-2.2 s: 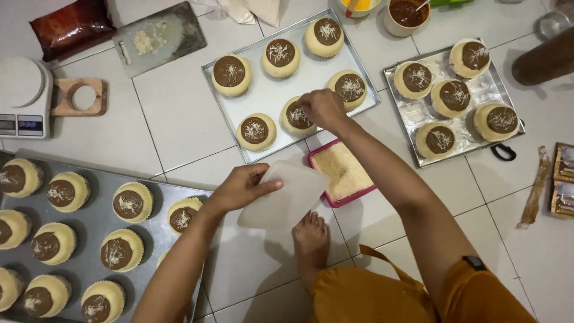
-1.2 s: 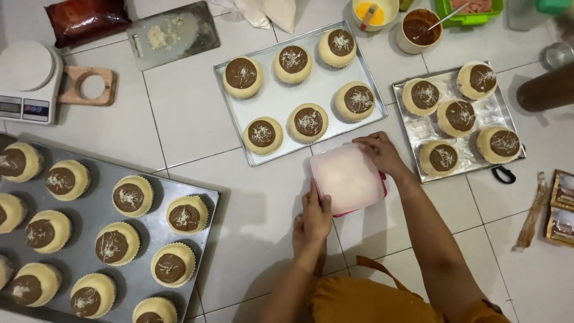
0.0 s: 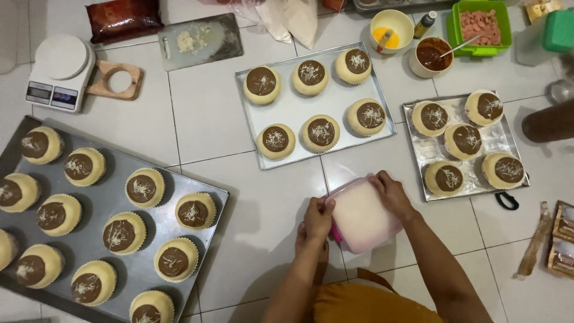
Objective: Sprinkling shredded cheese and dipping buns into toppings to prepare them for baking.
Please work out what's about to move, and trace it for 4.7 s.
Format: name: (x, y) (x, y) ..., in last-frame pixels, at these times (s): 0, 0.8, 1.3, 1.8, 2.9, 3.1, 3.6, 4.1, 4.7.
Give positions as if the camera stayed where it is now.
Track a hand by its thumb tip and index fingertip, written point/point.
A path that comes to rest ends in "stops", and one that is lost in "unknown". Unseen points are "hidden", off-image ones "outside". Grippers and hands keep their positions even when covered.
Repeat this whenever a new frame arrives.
translucent square lid: (364, 216) (381, 194) (381, 194) (381, 194) (381, 194) (381, 194) hidden hidden hidden
pink cheese container: (362, 218) (378, 196) (378, 196) (378, 196) (378, 196) (378, 196) hidden hidden hidden
left hand: (333, 201)/(327, 203) (220, 159)/(207, 142) (118, 242)/(106, 225) (114, 217)/(105, 202) (196, 165)/(192, 153) (199, 166)/(193, 154) (193, 192)/(187, 175) (214, 172)/(192, 162) (115, 248)/(89, 229)
right hand: (370, 175)/(375, 186) (363, 137)/(375, 120) (274, 147)/(273, 122) (220, 156)/(211, 135) (321, 137)/(317, 127) (302, 135)/(297, 126) (279, 94)/(274, 83) (244, 94)/(234, 77) (190, 149)/(175, 133)

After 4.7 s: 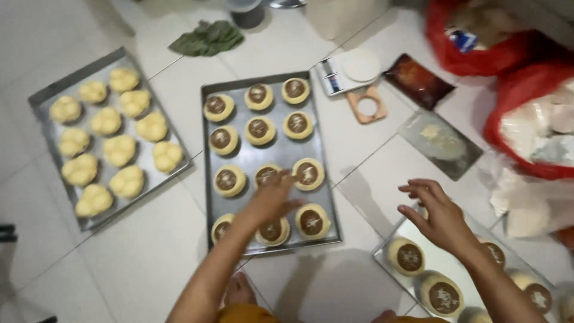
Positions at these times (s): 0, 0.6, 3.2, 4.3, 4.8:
round tub of chocolate sprinkles: (247, 12) (247, 12) (282, 31) (344, 281) (348, 272)
translucent round lid: (244, 3) (244, 3) (284, 26) (355, 274) (358, 265)
left hand: (303, 201)/(300, 175) (187, 191)/(170, 188) (182, 192)/(166, 198) (208, 202)/(208, 199) (275, 292)/(282, 286)
right hand: (401, 211)/(403, 192) (299, 135)/(299, 118) (295, 42)/(302, 39) (360, 300)/(361, 308) (365, 291)/(386, 296)

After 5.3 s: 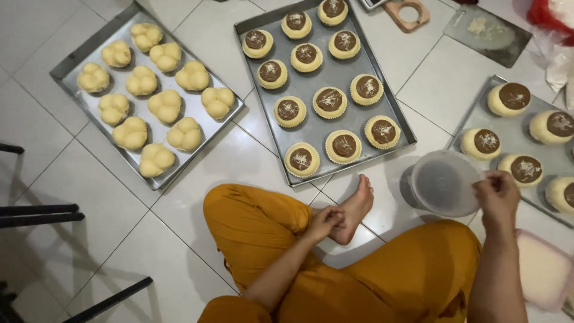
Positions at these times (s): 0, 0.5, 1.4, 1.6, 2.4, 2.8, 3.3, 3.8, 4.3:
translucent round lid: (448, 183) (384, 207) stops
left hand: (340, 216)/(343, 212) (346, 211)/(347, 212) (344, 216)/(344, 211) (343, 211)/(345, 206) (339, 209)/(341, 204) stops
right hand: (480, 186)/(486, 175) (409, 191)/(416, 184) (412, 146)/(415, 142) (359, 142)/(359, 137) (354, 147)/(352, 143) (390, 129)/(387, 125) (406, 130)/(411, 120) (443, 183)/(442, 178) (346, 155)/(347, 149)

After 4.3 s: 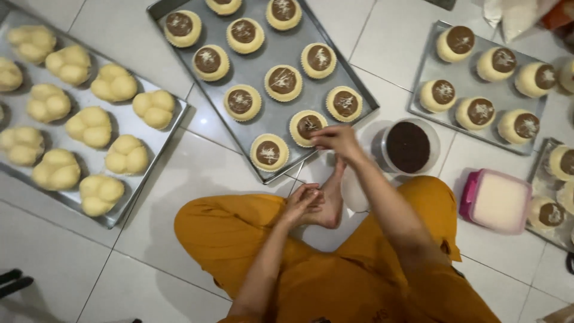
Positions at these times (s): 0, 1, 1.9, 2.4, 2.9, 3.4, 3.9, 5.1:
left hand: (317, 192)/(317, 185) (321, 191)/(321, 185) (323, 191)/(323, 185) (205, 112)/(206, 107) (176, 98)/(180, 95) (177, 97)/(182, 96) (179, 101)/(183, 97) (202, 98)/(207, 98)
right hand: (313, 140)/(312, 133) (274, 151)/(271, 149) (416, 147)/(415, 143) (404, 99)/(408, 91) (279, 76)/(278, 69) (288, 79)/(284, 75) (328, 44)/(326, 40) (238, 97)/(232, 95)

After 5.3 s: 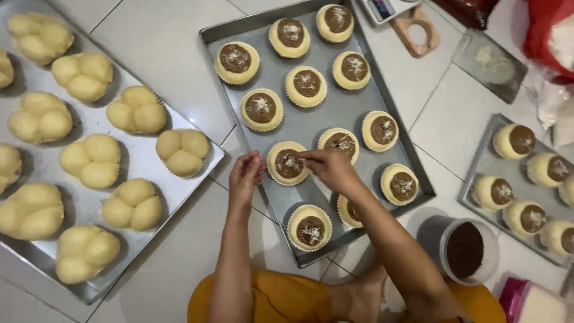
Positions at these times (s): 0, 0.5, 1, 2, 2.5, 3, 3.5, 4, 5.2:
left hand: (257, 158)/(257, 154) (252, 160)/(249, 154) (246, 157)/(244, 154) (215, 157)/(219, 150) (219, 157)/(222, 150) (219, 158)/(222, 151) (221, 158)/(223, 152) (220, 156)/(223, 150) (221, 158)/(221, 156)
right hand: (309, 164)/(300, 156) (463, 251)/(465, 245) (475, 240)/(480, 234) (262, 102)/(258, 97) (294, 77)/(293, 72) (315, 74)/(311, 69) (364, 50)/(362, 48) (366, 55)/(361, 50) (493, 241)/(491, 235)

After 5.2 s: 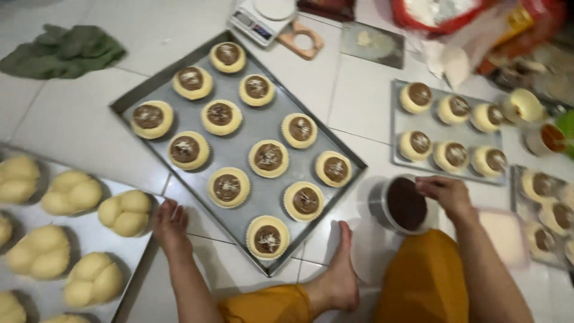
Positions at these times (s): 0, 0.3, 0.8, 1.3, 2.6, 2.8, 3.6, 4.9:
left hand: (165, 206)/(166, 203) (163, 201)/(168, 197) (175, 203)/(183, 190) (159, 213)/(171, 196) (159, 207)/(167, 192) (157, 213)/(164, 201) (166, 208)/(168, 196) (193, 232)/(188, 234)
right hand: (424, 187)/(421, 182) (328, 89)/(324, 87) (224, 37)/(225, 35) (200, 55)/(198, 54) (410, 209)/(408, 203) (410, 207)/(410, 204) (178, 104)/(179, 101) (394, 204)/(393, 196)

